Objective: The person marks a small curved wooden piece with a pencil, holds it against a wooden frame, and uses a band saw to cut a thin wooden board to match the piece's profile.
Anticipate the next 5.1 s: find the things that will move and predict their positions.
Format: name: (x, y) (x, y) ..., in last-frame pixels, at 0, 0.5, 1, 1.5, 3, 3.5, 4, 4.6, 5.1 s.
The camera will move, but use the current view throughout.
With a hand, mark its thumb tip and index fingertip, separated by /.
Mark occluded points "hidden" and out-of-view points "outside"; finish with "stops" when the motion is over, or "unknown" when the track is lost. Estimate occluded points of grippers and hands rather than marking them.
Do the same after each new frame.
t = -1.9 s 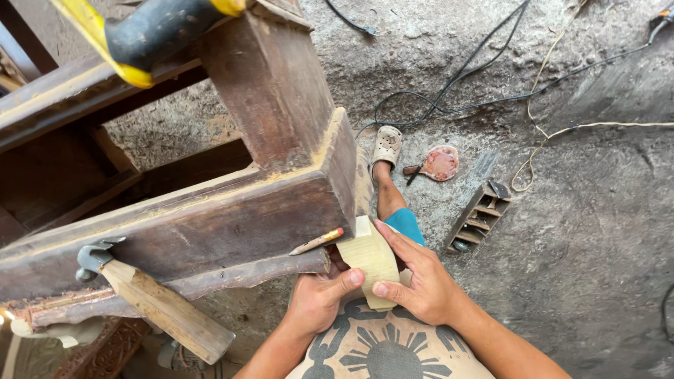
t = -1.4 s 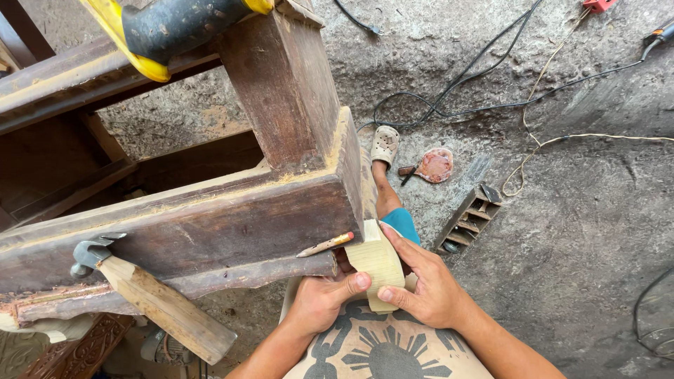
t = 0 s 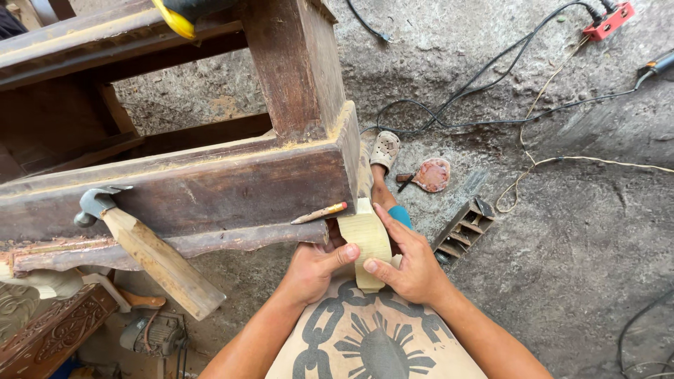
short yellow pencil: (320, 213) (320, 213) (320, 213) (320, 213) (438, 186) (409, 200) (400, 201) (404, 204) (407, 207)
left hand: (355, 249)/(356, 220) (351, 247)/(341, 205) (358, 246)/(357, 221) (364, 246)/(361, 222) (363, 242)/(359, 216) (366, 243)/(362, 218) (367, 243)/(368, 225) (367, 242)/(365, 220) (367, 242)/(363, 217)
right hand: (367, 265)/(377, 205) (366, 264)/(379, 202) (372, 263)/(376, 204) (370, 265)/(374, 203) (455, 185)/(449, 179) (395, 203)/(389, 201) (384, 206)/(385, 201) (382, 205)/(386, 206) (391, 210)/(391, 209)

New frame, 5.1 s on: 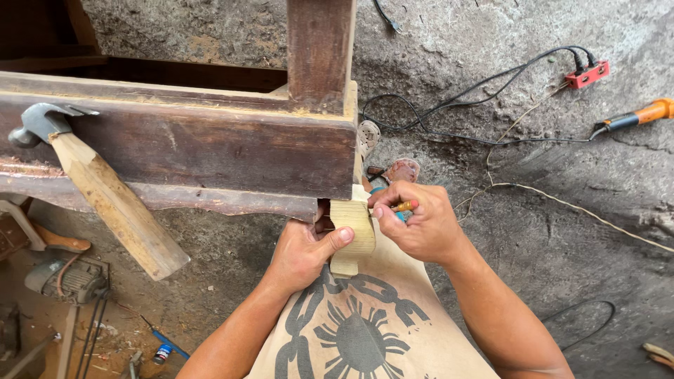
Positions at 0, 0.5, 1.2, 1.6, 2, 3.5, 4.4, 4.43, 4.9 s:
pale curved wooden furniture leg: (352, 228) (351, 226) (350, 229) (354, 227) (353, 223) (354, 228) (355, 227) (354, 227) (368, 216)
short yellow pencil: (398, 207) (384, 220) (391, 211) (401, 200) (399, 207) (403, 204) (397, 194) (397, 193) hidden
left hand: (351, 233)/(348, 207) (346, 235)/(342, 201) (348, 233)/(348, 204) (352, 230)/(353, 206) (352, 238)/(354, 211) (351, 235)/(353, 211) (327, 225)/(343, 207) (325, 230)/(342, 207) (288, 228)/(298, 206)
right hand: (382, 206)/(382, 206) (385, 224)/(371, 206) (362, 218)/(364, 199) (367, 209)/(367, 193) (368, 210)/(371, 192) (373, 209)/(373, 192) (369, 204)/(367, 194) (370, 204)/(368, 194) (386, 196)/(383, 185)

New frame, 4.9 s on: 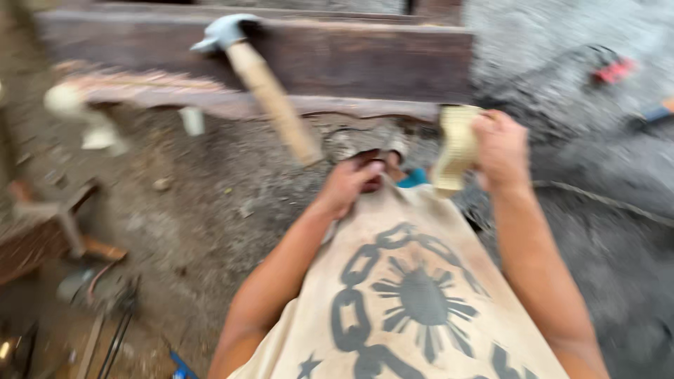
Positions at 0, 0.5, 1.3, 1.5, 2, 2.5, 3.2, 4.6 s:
pale curved wooden furniture leg: (456, 147) (459, 146) (465, 150) (475, 152) (470, 147) (458, 150) (477, 138) (474, 140)
short yellow pencil: hidden hidden hidden (513, 120) (505, 112) (486, 114) hidden hidden
left hand: (378, 165)/(380, 152) (340, 174)/(345, 165) (304, 157)/(308, 150) (303, 154)/(304, 148) (284, 172)/(282, 167) (357, 177)/(354, 166) (459, 181)/(456, 150) (454, 183)/(454, 156)
right hand: (478, 122)/(472, 117) (481, 116)/(477, 120) (494, 117)/(488, 122) (499, 126)/(498, 129) (493, 116)/(489, 119) (477, 120)/(468, 116) (502, 110)/(479, 108) (489, 111)/(470, 100)

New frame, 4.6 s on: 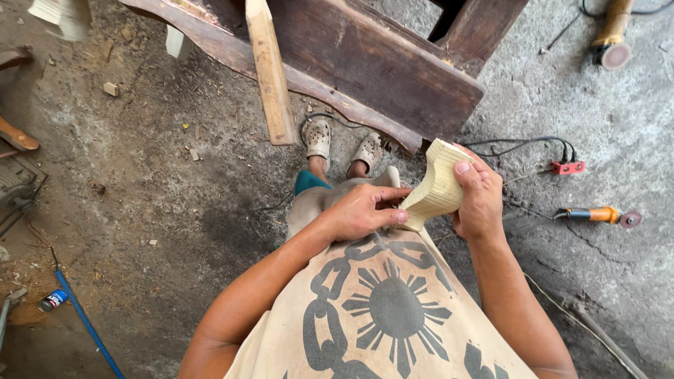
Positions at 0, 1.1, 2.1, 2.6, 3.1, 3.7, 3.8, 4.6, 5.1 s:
pale curved wooden furniture leg: (437, 184) (432, 182) (435, 192) (434, 196) (430, 190) (443, 196) (444, 200) (437, 194) (438, 185)
left hand: (405, 217)/(415, 191) (289, 201)/(290, 184) (215, 142)/(218, 134) (222, 139)/(228, 133) (203, 126)/(208, 118) (203, 119)/(211, 113) (204, 122)/(210, 116) (217, 133)/(222, 126) (358, 188)/(368, 170)
right hand: (459, 165)/(448, 147) (456, 158)/(446, 145) (457, 167)/(448, 154) (453, 175)/(450, 160) (446, 162)/(446, 153) (459, 163)/(437, 171) (456, 157)/(439, 164) (458, 165)/(451, 163) (471, 163)/(459, 149)

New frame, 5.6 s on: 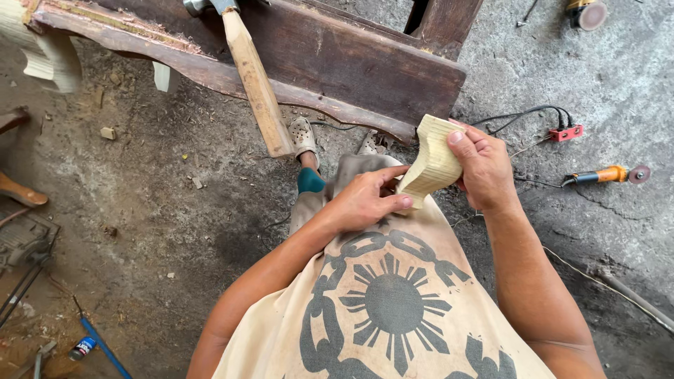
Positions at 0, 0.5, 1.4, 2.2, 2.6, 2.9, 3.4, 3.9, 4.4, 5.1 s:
left hand: (413, 202)/(411, 166) (415, 193)/(410, 165) (418, 193)/(416, 166) (411, 189)/(408, 164) (377, 175)/(377, 157) (358, 192)/(355, 176) (404, 182)/(406, 156) (422, 186)/(414, 154) (425, 189)/(420, 155) (445, 163)/(416, 112)
right hand: (454, 134)/(442, 124) (449, 133)/(438, 126) (449, 129)/(443, 123) (448, 128)/(442, 127) (449, 130)/(442, 127) (448, 126)/(443, 126) (447, 126)/(440, 134) (445, 130)/(435, 134) (451, 126)/(438, 132) (449, 129)/(443, 138)

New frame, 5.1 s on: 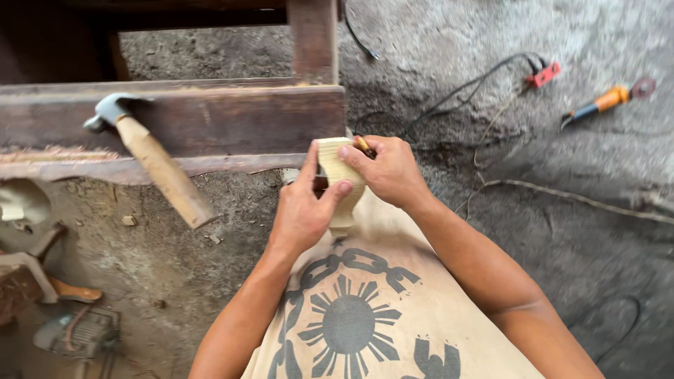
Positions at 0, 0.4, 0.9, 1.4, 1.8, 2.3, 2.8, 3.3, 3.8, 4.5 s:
short yellow pencil: (363, 145) (421, 145) (412, 136) (374, 153) (373, 151) (371, 155) (382, 144) (358, 155) stops
left hand: (348, 183)/(313, 143) (348, 187)/(324, 150) (349, 187)/(316, 149) (347, 185)/(325, 155) (348, 186)/(327, 156) (348, 187)/(328, 157) (347, 186)/(323, 150) stops
right hand: (347, 148)/(353, 155) (409, 144)/(403, 159) (403, 140)/(391, 145) (374, 156)/(368, 150) (374, 151)/(366, 147) (372, 154)/(363, 151) (379, 143)/(373, 140) (348, 165)/(348, 149) stops

